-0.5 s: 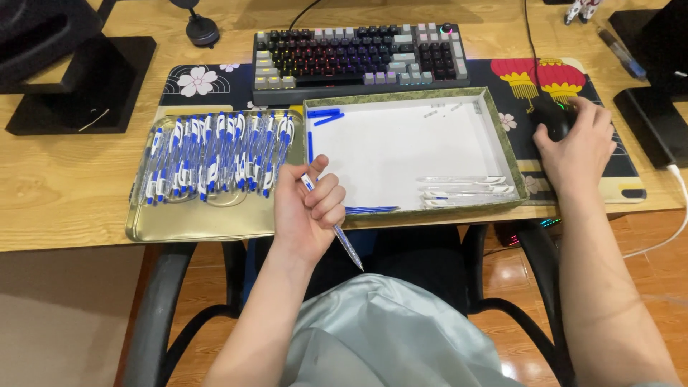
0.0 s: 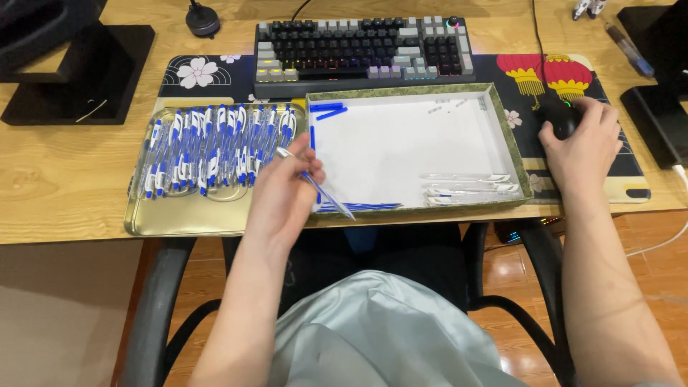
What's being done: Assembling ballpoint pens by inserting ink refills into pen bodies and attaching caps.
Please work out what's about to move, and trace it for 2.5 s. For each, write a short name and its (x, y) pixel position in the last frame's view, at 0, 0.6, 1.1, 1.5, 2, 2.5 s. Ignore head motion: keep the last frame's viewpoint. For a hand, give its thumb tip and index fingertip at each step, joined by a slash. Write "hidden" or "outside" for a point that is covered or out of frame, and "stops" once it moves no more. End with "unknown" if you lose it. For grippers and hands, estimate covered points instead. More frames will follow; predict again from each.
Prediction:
blue and white ballpoint pen: (316, 184) (217, 124) hidden hidden hidden hidden
left hand: (310, 166)/(307, 136) (219, 135)/(210, 112) (243, 136)/(244, 118) (244, 133)/(243, 122) (396, 176)/(383, 182) (400, 201)/(368, 220)

